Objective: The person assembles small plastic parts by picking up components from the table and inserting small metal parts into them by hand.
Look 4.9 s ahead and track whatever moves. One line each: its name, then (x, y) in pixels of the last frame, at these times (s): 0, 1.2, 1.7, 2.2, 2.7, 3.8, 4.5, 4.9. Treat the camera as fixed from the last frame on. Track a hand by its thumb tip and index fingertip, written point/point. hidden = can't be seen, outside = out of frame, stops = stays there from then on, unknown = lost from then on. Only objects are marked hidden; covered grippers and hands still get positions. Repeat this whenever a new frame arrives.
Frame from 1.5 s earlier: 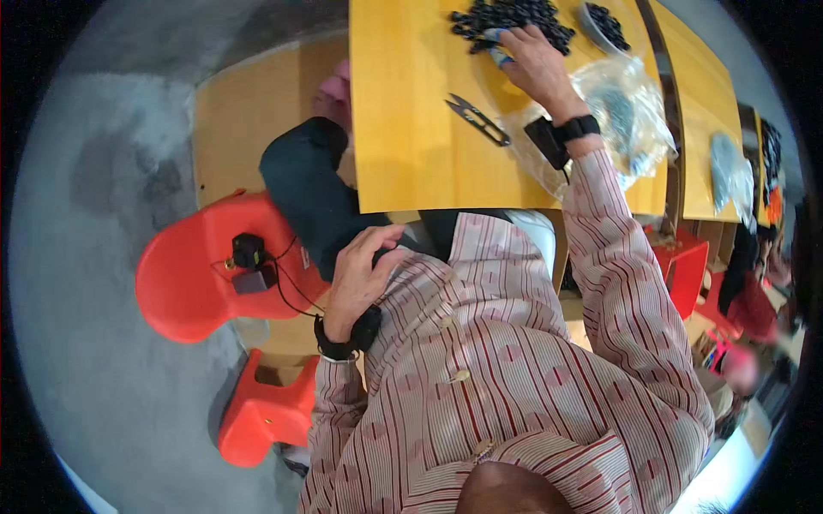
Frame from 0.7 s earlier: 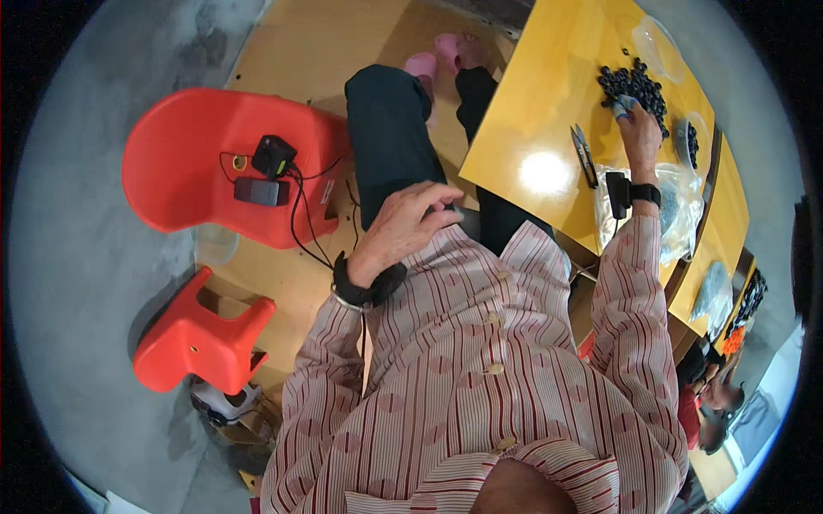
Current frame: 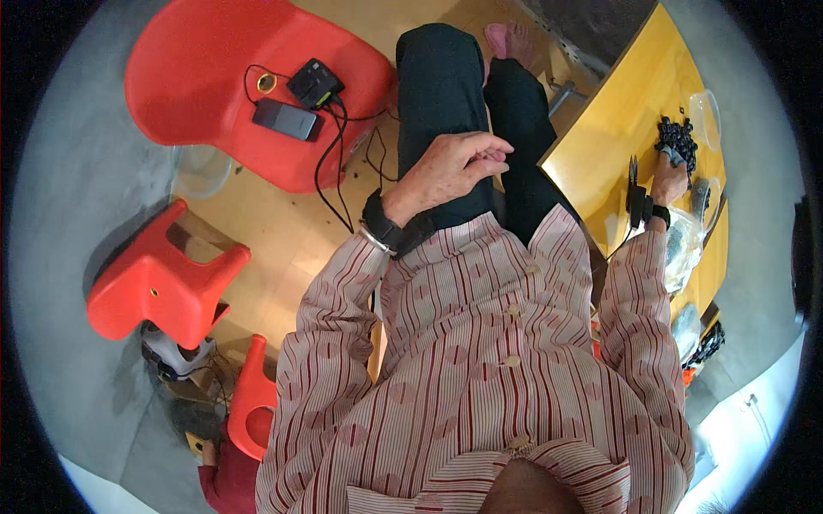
left hand: (503, 169)/(505, 152) (545, 98)/(535, 87) (517, 121)/(525, 127) (562, 150)/(538, 134) (618, 218)/(607, 191) (616, 192)/(603, 168) (654, 159)/(647, 157) (654, 167)/(648, 167)
right hand: (661, 148)/(668, 157) (661, 123)/(668, 135) (650, 138)/(655, 145) (651, 141)/(657, 144) (647, 136)/(651, 139) (643, 134)/(645, 141) (639, 187)/(650, 186) (625, 211)/(630, 201)

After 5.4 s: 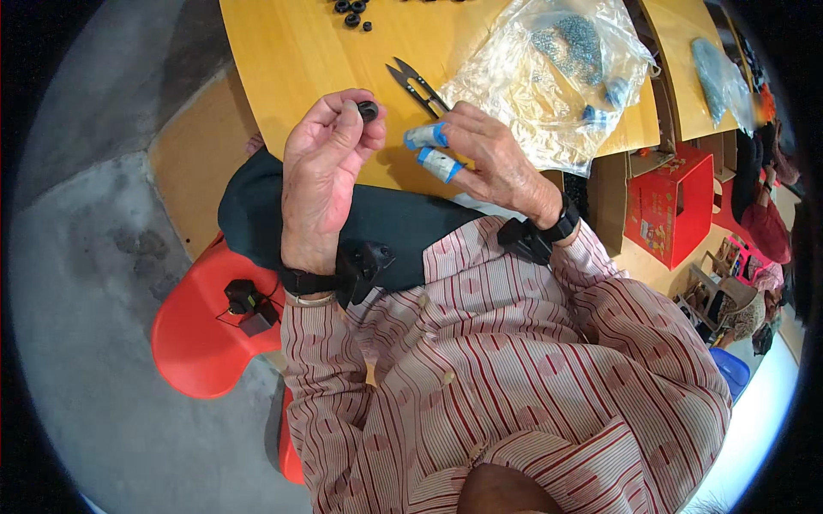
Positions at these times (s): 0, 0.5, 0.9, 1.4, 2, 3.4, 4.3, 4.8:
black plastic cord-lock barrel: (366, 111) (370, 132) (417, 151) (409, 150) (407, 149) (410, 143) (390, 132) (406, 143)
small metal spring: hidden hidden hidden hidden hidden (519, 92) (410, 152) (433, 137)
left hand: (345, 106)/(364, 95) (358, 124)/(381, 127) (417, 154)/(415, 136) (407, 157)/(409, 140) (406, 156)/(408, 137) (408, 148)/(411, 132) (394, 139)/(396, 120) (406, 153)/(410, 127)
right hand: (432, 164)/(426, 144) (455, 173)/(442, 151) (573, 111)/(569, 87) (552, 92)/(556, 76) (576, 77)/(577, 56) (533, 98)/(533, 60) (429, 165)/(417, 116) (445, 147)/(445, 95)

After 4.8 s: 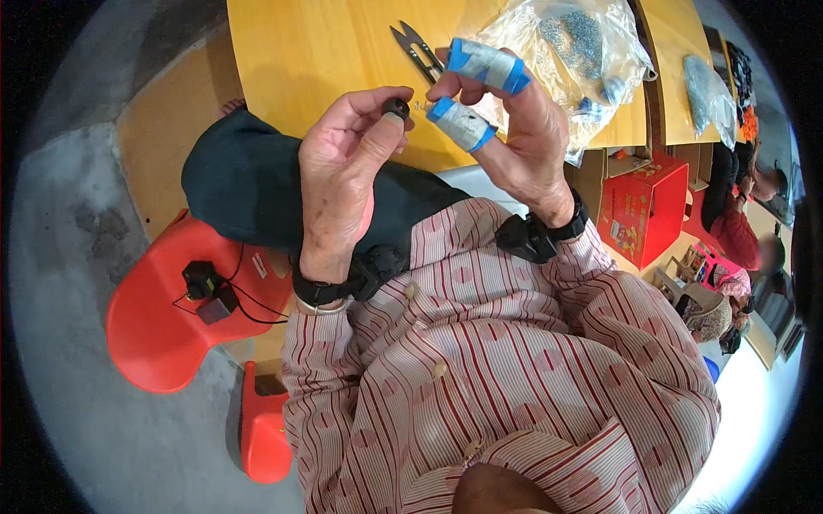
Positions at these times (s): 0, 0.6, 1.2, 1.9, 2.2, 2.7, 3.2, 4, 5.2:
black plastic cord-lock barrel: (395, 109) (405, 112) (396, 114) (398, 112) (386, 114) (333, 77) (313, 68) (299, 76) (298, 85)
small metal spring: (428, 103) (416, 114) (401, 115) (401, 108) (388, 112) (333, 77) (313, 67) (302, 71) (303, 79)
black plastic cord-lock plunger: outside outside outside outside outside outside (362, 2) (329, 78) (335, 95)
left hand: (394, 119)/(400, 93) (403, 123)/(410, 94) (389, 122)/(404, 99) (401, 120)/(405, 91) (387, 123)/(391, 101) (338, 86)/(344, 67) (315, 78)/(320, 57) (311, 82)/(300, 59) (306, 89)/(303, 67)
right hand: (439, 115)/(450, 58) (455, 119)/(439, 80) (449, 129)/(446, 73) (454, 120)/(437, 80) (443, 127)/(425, 88) (388, 2)/outside (374, 3)/outside (350, 88)/(336, 48) (344, 119)/(325, 71)

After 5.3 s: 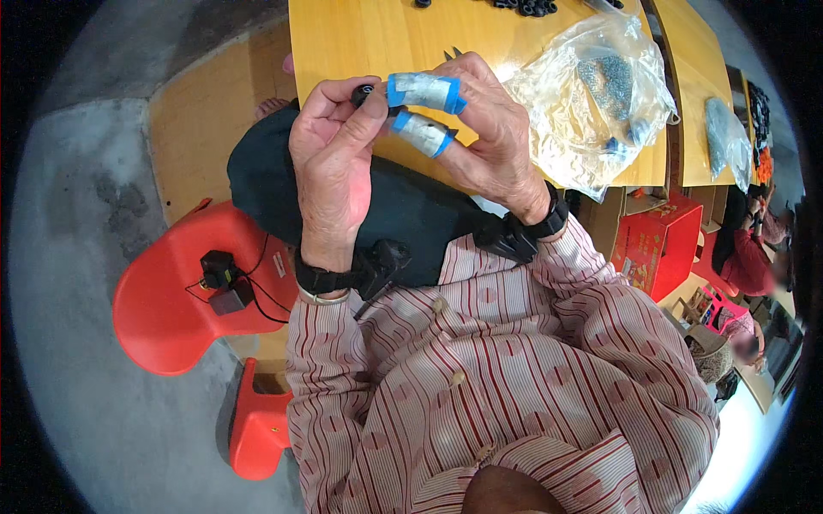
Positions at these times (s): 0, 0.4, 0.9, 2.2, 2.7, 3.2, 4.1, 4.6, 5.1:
black plastic cord-lock barrel: (363, 94) (364, 95) (375, 97) (409, 105) (411, 106) (412, 109) (409, 111) (412, 109) (416, 112)
black plastic cord-lock plunger: (395, 111) (396, 106) (399, 108) (428, 102) (427, 103) (425, 108) (419, 102) stops
left hand: (368, 100)/(367, 80) (375, 101)/(371, 79) (384, 109)/(380, 82) (417, 119)/(413, 92) (418, 119)/(417, 96) (421, 123)/(420, 99) (412, 116)/(417, 105) (408, 110)/(416, 102) (401, 111)/(417, 97)
right hand: (406, 134)/(400, 89) (416, 122)/(412, 74) (419, 122)/(414, 71) (451, 104)/(439, 60) (443, 104)/(436, 56) (443, 109)/(431, 62) (451, 123)/(448, 77) (438, 136)/(434, 101) (428, 134)/(426, 83)

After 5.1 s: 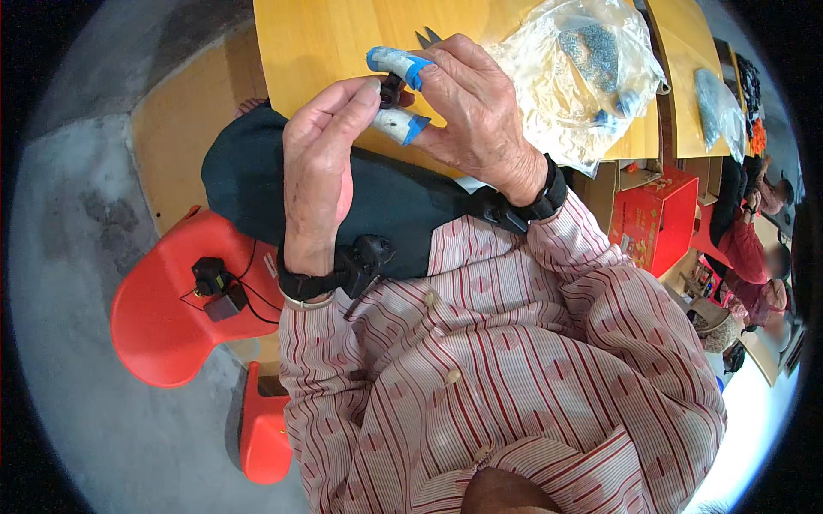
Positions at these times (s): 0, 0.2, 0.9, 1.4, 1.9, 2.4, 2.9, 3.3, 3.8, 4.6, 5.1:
black plastic cord-lock barrel: (388, 95) (384, 100) (381, 98) (381, 101) (384, 103) (375, 102) (385, 102) (377, 104) (377, 109) (384, 126) (393, 127)
black plastic cord-lock plunger: (392, 82) (388, 86) (387, 84) (386, 87) (388, 91) (385, 93) (387, 96) (388, 97) (393, 105) (401, 118) (411, 122)
left hand: (371, 95)/(389, 79) (359, 91)/(386, 81) (356, 93)/(377, 80) (359, 98)/(380, 80) (366, 96)/(383, 84) (380, 111)/(385, 91) (379, 108)/(390, 92) (387, 114)/(388, 91) (380, 118)/(387, 103) (397, 137)/(389, 120) (399, 134)/(395, 117)
right hand: (404, 117)/(396, 64) (397, 123)/(389, 68) (388, 121)/(398, 78) (383, 127)/(408, 98) (389, 131)/(402, 93) (390, 124)/(394, 85) (399, 127)/(394, 80) (395, 125)/(395, 82) (407, 133)/(394, 87) (429, 131)/(415, 97) (437, 134)/(434, 105)

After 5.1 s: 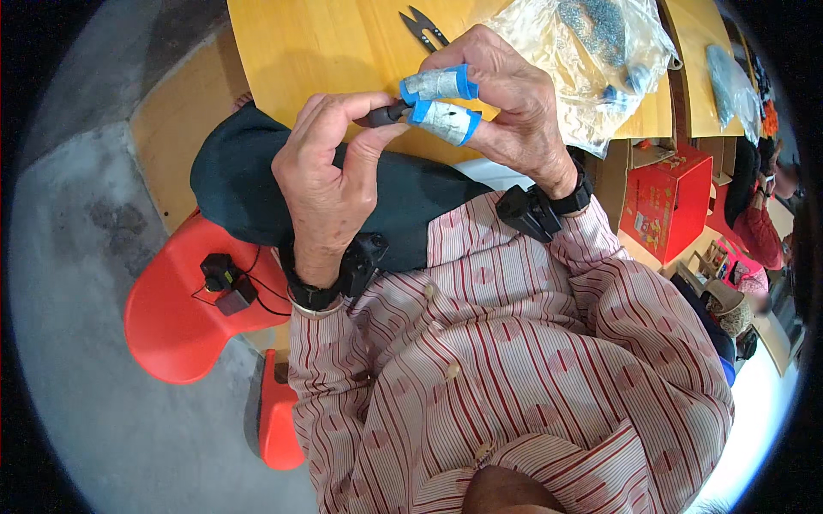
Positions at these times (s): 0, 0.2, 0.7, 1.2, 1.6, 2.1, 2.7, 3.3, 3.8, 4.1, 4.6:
black plastic cord-lock barrel: (379, 117) (377, 114) (382, 116) (382, 111) (375, 106) (375, 98) (371, 93) (378, 99) (374, 97) (373, 91) (377, 90)
black plastic cord-lock plunger: (397, 109) (395, 108) (399, 110) (398, 104) (388, 97) (382, 87) (378, 82) (383, 87) (381, 85) (377, 78) (380, 77)
left hand: (386, 124)/(380, 106) (383, 118)/(377, 97) (384, 121)/(369, 109) (384, 124)/(372, 103) (377, 114)/(369, 97) (372, 105)/(373, 88) (366, 98)/(368, 83) (374, 102)/(378, 87) (370, 101)/(374, 86) (363, 94)/(368, 80) (368, 88)/(376, 75)
right hand: (427, 120)/(421, 90) (422, 120)/(423, 86) (428, 123)/(423, 86) (421, 116)/(421, 77) (416, 112)/(414, 82) (421, 116)/(411, 64) (416, 109)/(408, 59) (409, 90)/(399, 62) (407, 97)/(394, 63) (407, 110)/(387, 44) (422, 120)/(382, 54)

